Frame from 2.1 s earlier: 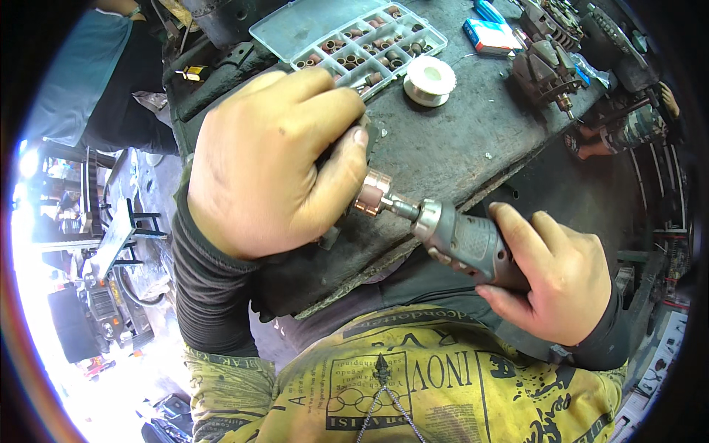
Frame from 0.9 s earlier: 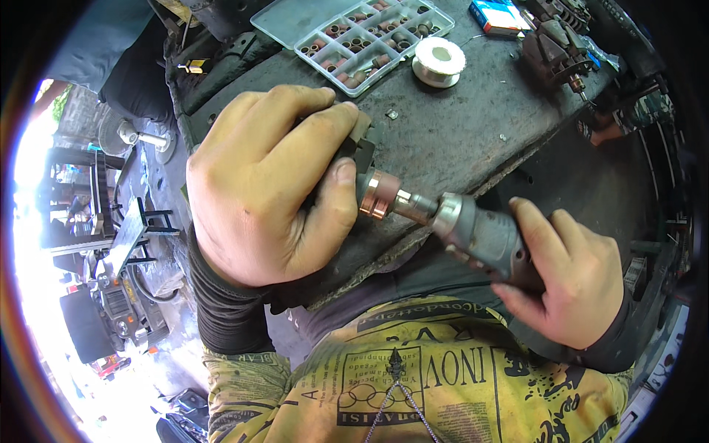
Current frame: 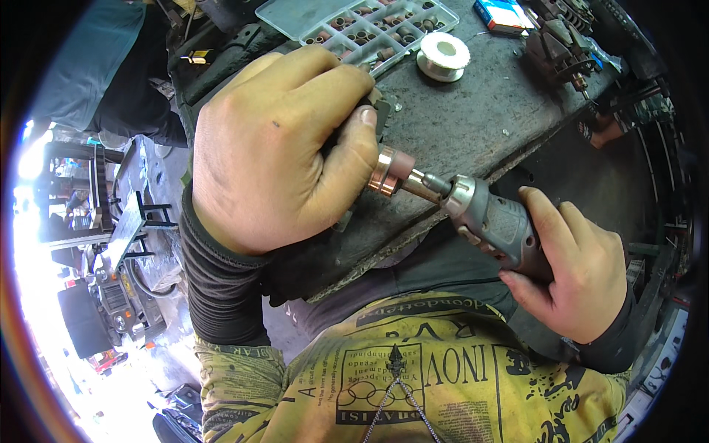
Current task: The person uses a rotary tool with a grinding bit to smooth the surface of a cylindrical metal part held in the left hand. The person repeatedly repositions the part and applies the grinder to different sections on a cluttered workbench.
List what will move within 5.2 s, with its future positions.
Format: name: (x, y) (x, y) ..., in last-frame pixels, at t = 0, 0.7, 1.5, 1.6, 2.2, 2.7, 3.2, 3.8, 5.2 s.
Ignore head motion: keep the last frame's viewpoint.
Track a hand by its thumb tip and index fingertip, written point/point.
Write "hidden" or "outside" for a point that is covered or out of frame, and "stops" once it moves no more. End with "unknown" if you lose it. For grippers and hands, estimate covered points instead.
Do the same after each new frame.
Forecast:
grey rotary tool with sanding bit: (498, 227) (564, 208) (553, 233) (550, 237) (549, 245) (551, 240) (567, 205) (546, 209) (528, 185)
metal alternator rotor with shaft: hidden (363, 167) (352, 143) (357, 135) (374, 114) (367, 164) (370, 130) (386, 132) (378, 142)
right hand: (519, 283)/(526, 192) (568, 249)/(559, 185) (559, 270)/(519, 216) (554, 279)/(516, 220) (552, 279)/(521, 226) (554, 272)/(525, 220) (585, 253)/(566, 182) (547, 270)/(547, 186) (543, 240)/(542, 150)

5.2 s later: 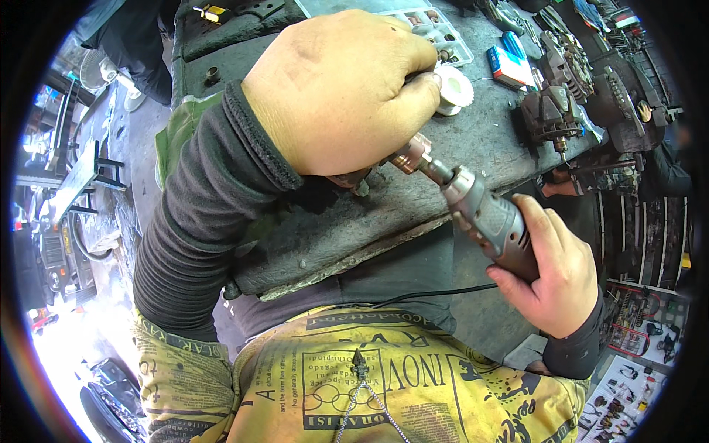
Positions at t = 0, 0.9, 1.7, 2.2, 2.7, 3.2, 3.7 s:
grey rotary tool with sanding bit: (496, 224) (485, 233) (485, 231) (493, 223) (486, 231) (496, 223) (495, 224)
left hand: (442, 89)/(431, 75) (424, 82)/(414, 68) (428, 82)/(420, 70) (414, 80)/(408, 65) (414, 80)/(406, 66) (432, 84)/(419, 70) (413, 82)/(405, 66)

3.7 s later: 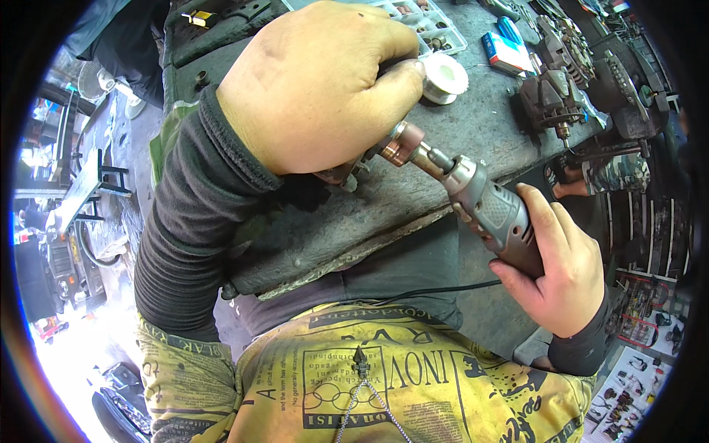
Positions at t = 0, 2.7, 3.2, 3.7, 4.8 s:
grey rotary tool with sanding bit: (496, 216) (494, 227) (483, 236) (492, 224) (495, 215)
right hand: (497, 268)/(517, 188) (494, 277)/(512, 200) (494, 279)/(510, 201) (492, 269)/(511, 192) (497, 269)/(515, 191)

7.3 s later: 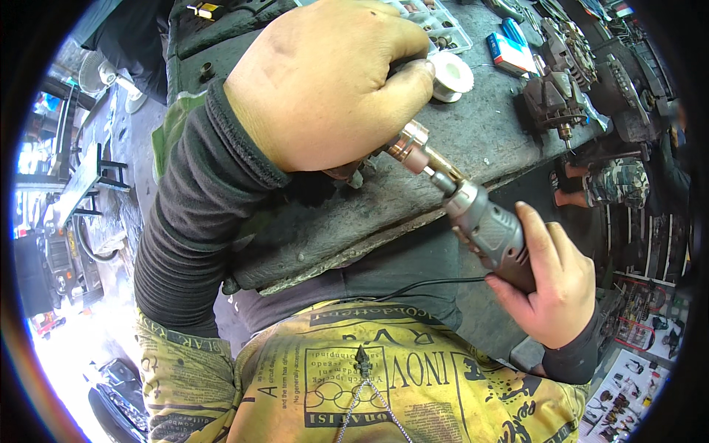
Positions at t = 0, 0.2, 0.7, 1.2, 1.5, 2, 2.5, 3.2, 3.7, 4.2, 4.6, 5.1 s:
grey rotary tool with sanding bit: (492, 233) (491, 235) (491, 225) (497, 216) (495, 219) (484, 227) (495, 216) (487, 217) (481, 220) (479, 219) (475, 222) (478, 215)
metal alternator rotor with shaft: (382, 145) (382, 145) (384, 145) (383, 144) (383, 145) (391, 128) (389, 114) (390, 111) stops
left hand: (409, 70)/(401, 55) (411, 69)/(404, 53) (437, 75)/(432, 61) (409, 69)/(403, 52) (403, 66)/(394, 50) (436, 66)/(415, 60) (409, 65)/(394, 52) (422, 58)/(405, 56) (422, 63)/(408, 54) (413, 56)/(398, 50) (423, 55)/(399, 55) (427, 54)/(405, 54)

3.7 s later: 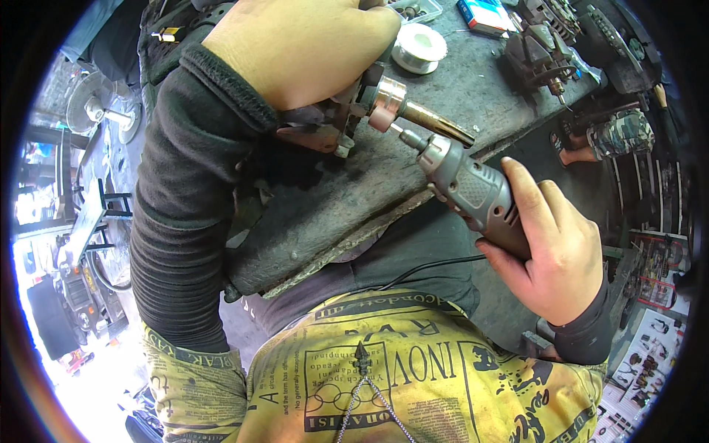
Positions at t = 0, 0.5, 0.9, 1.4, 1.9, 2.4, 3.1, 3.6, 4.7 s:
grey rotary tool with sanding bit: (477, 192) (475, 191) (471, 195) (473, 187) (475, 183) (482, 175) (482, 174) (473, 184) (491, 187)
left hand: (379, 38)/(364, 32) (368, 33)/(355, 31) (377, 29)/(356, 35) (381, 27)/(361, 33) (381, 30)/(365, 33) (371, 35)/(357, 31) (370, 37)/(353, 33) (389, 29)/(373, 36) (393, 23)/(385, 49)
right hand: (499, 247)/(506, 159) (498, 249)/(505, 160) (496, 247)/(499, 161) (500, 244)/(507, 153) (502, 241)/(507, 149) (503, 235)/(511, 144) (506, 234)/(511, 143) (503, 240)/(504, 148) (505, 242)/(520, 153)

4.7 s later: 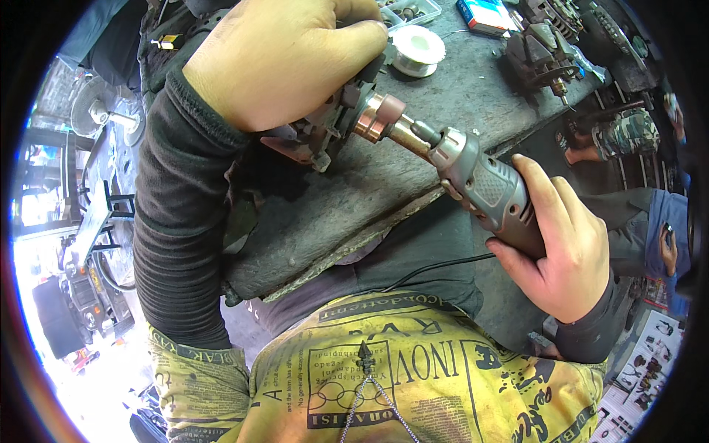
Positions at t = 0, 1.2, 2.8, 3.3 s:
grey rotary tool with sanding bit: (492, 190) (587, 324) (527, 203) (548, 207)
metal alternator rotor with shaft: (345, 105) (358, 86) (344, 98) (335, 113)
left hand: (386, 28)/(380, 54) (358, 82)/(349, 12) (364, 120)/(368, 35) (322, 143)/(342, 55)
right hand: (506, 246)/(522, 156) (585, 358)/(588, 265) (517, 272)/(508, 173) (544, 263)/(519, 169)

